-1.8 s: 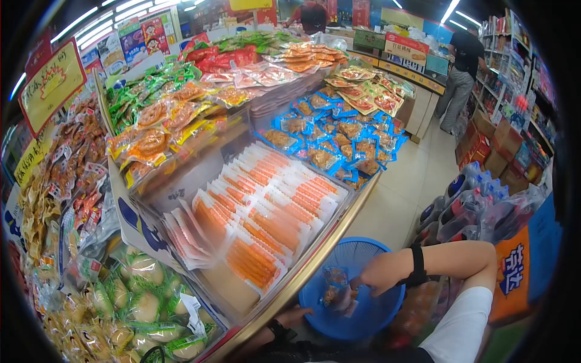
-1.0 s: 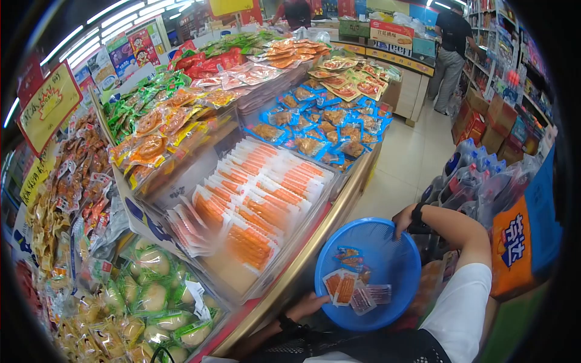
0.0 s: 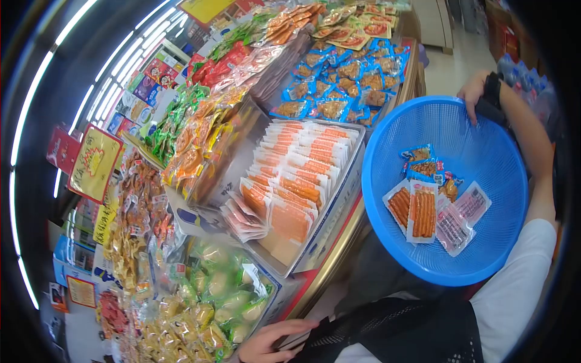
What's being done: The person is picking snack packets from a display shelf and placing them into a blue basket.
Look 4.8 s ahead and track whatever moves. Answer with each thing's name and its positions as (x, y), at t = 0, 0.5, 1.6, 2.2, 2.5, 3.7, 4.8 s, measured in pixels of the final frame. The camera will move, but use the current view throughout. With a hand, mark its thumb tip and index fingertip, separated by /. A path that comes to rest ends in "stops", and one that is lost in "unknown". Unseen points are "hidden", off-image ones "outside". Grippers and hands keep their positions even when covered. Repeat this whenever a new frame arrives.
blue plastic basket: (445, 191) (426, 190) (318, 62) (309, 62) (314, 62) (317, 63) (313, 68)
left hand: (292, 356)/(306, 326) (250, 360)/(253, 321) (168, 133)/(163, 111) (209, 131)/(204, 105) (195, 143)/(191, 118) (258, 27)/(245, 21) (185, 136)/(174, 128)
right hand: (473, 124)/(461, 124) (468, 110)/(451, 109) (385, 25)/(389, 56) (391, 72)/(369, 36) (382, 99)/(383, 76) (380, 99)/(389, 82) (382, 96)/(392, 82)

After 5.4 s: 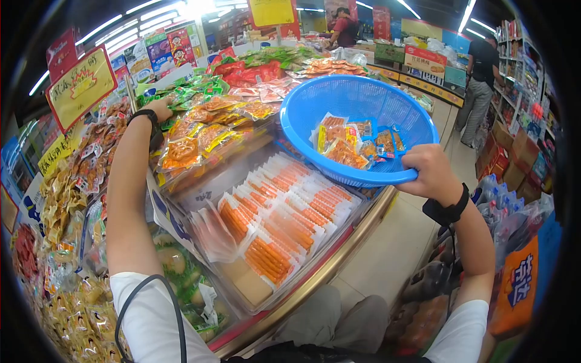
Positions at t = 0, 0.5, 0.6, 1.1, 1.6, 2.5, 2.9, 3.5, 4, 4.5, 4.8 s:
blue plastic basket: (360, 131) (359, 130) (359, 130) (358, 130) (358, 130) (350, 136) (352, 120) (361, 108) (358, 85) (360, 134) (362, 127)
yellow-edged snack packet: (338, 137) (337, 136) (336, 136) (336, 136) (336, 137) (333, 133) (336, 122) (339, 122) (330, 100) (338, 140) (338, 141)
yellow-edged snack packet: (345, 154) (345, 155) (345, 155) (344, 155) (343, 155) (340, 149) (341, 144) (342, 141) (335, 115) (341, 162) (342, 165)
green snack packet: hidden hidden hidden hidden hidden hidden hidden hidden hidden (314, 28) (362, 73)
small bunch of green snack packets: hidden hidden hidden hidden hidden hidden hidden hidden hidden (315, 18) (379, 121)
left hand: (167, 117)/(169, 104) (179, 117)/(174, 104) (179, 115)/(177, 100) (175, 113)/(173, 107) (172, 113)/(170, 109) (173, 86)/(176, 78) (179, 89)/(182, 78) (170, 78)/(174, 74) (161, 69)/(162, 63) (291, 28)/(285, 29) (372, 76)/(367, 74)

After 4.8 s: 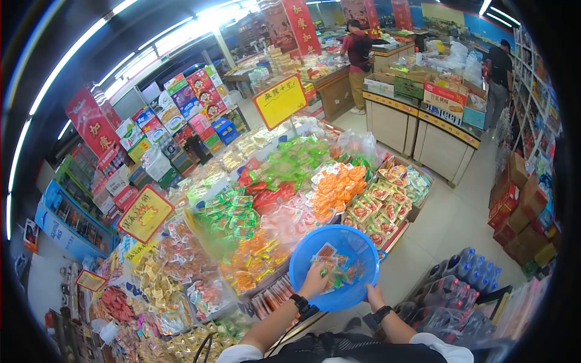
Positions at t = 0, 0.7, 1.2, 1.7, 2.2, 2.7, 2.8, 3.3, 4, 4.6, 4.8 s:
yellow-edged snack packet: (325, 264) (324, 264) (330, 264) (312, 270) (321, 266) stops
yellow-edged snack packet: (322, 282) (325, 282) (327, 282) (308, 286) (315, 283) stops
green snack packet: (324, 270) (347, 278) (352, 276) (334, 281) (341, 277) (344, 275) (343, 275) (343, 275) (353, 250) (351, 260) (339, 270)
small bunch of green snack packets: (337, 278) (342, 284) (340, 287) (308, 294) (319, 287) (329, 267) stops
left hand: (329, 272)/(327, 269) (332, 276)/(327, 268) (297, 301)/(299, 296) (284, 312)/(287, 309) (293, 313)/(294, 309) (311, 313)/(304, 310) (314, 317)/(307, 315) (323, 309)/(317, 307) (352, 252)/(351, 254) (345, 261)/(346, 262) (333, 274)/(334, 274)
right hand: (367, 284)/(366, 282) (366, 285)/(366, 284) (377, 287)/(386, 279) (354, 303)/(363, 288) (350, 281)/(354, 266) (352, 275)/(351, 265) (351, 275)/(350, 266) (349, 281)/(347, 275) (358, 253)/(356, 250) (357, 258)/(353, 259) (348, 270)/(343, 270)

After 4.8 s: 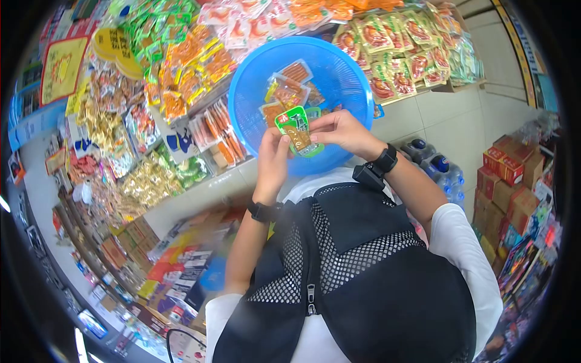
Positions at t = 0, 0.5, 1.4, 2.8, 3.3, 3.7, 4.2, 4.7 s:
green snack packet: (299, 131) (248, 144) (191, 98) (301, 129) (305, 129) (271, 119) (244, 133) (144, 63)
small bunch of green snack packets: (279, 130) (279, 130) hidden hidden hidden hidden (302, 130) (302, 127)
left hand: (287, 135)/(289, 134) (239, 150)/(241, 150) (176, 184)/(180, 179) (264, 145)/(262, 149) (292, 143)/(297, 143) (282, 131)/(282, 115) (244, 141)/(244, 132) (155, 80)/(150, 74)
right hand: (313, 138)/(307, 129) (258, 149)/(261, 143) (193, 99)/(199, 98) (312, 132)/(309, 116) (320, 118)/(317, 116) (304, 148)/(292, 139) (320, 140)/(316, 129) (320, 141)/(320, 134)

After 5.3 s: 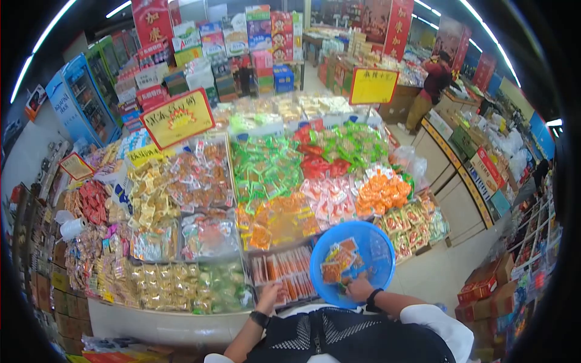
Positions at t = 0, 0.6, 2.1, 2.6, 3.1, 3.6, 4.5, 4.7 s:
small bunch of green snack packets: (346, 282) (352, 272) (354, 269) (353, 271) (348, 266) (337, 269) hidden hidden
left hand: (279, 284)/(282, 284) (330, 272)/(332, 271) (345, 275)/(346, 264) (343, 281)/(344, 265) (339, 275)/(338, 258) (328, 276)/(330, 265) (304, 243)/(306, 241) (309, 268)/(310, 266)
right hand: (347, 292)/(354, 292) (351, 276)/(351, 274) (360, 264)/(355, 269) (360, 264)/(353, 271) (358, 263)/(353, 266) (348, 267)/(343, 271) (353, 275)/(349, 279) (351, 281)/(356, 273)

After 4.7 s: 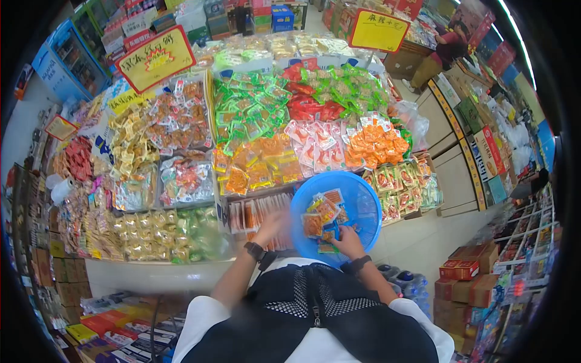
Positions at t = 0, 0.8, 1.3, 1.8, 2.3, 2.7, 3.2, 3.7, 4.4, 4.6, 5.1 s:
blue plastic basket: (336, 219) (336, 219) (336, 219) (336, 219) (336, 219) (336, 219) (323, 221) (318, 221) (277, 242) (274, 240) (282, 232)
yellow-edged snack packet: (324, 208) (324, 208) (324, 208) (324, 208) (324, 208) (324, 208) (314, 211) (307, 210) (266, 236) (262, 234) (270, 226)
yellow-edged snack packet: (312, 225) (312, 225) (312, 225) (312, 225) (312, 225) (312, 225) (309, 226) (302, 227) (267, 255) (264, 254) (265, 245)
blue-edged snack packet: (332, 233) (323, 242) (320, 243) (325, 235) (331, 230) (353, 230) (389, 224) (389, 224) (354, 211) (341, 202) hidden
left hand: (286, 219)/(289, 217) (293, 232)/(295, 230) (304, 235)/(305, 233) (312, 237)/(311, 235) (335, 230)/(331, 227) (353, 231)/(353, 227) (292, 234)/(281, 231) (303, 251)/(299, 244) (274, 281)/(270, 276) (271, 278)/(267, 273) (265, 270)/(267, 266)
right hand: (332, 239)/(338, 230) (324, 251)/(328, 237) (319, 253)/(325, 240) (330, 238)/(332, 246) (340, 248)/(340, 245) (360, 240)/(357, 238) (394, 231)/(390, 231) (395, 231)/(392, 231) (362, 214)/(363, 217) (351, 208)/(352, 208) (319, 243)/(312, 234)

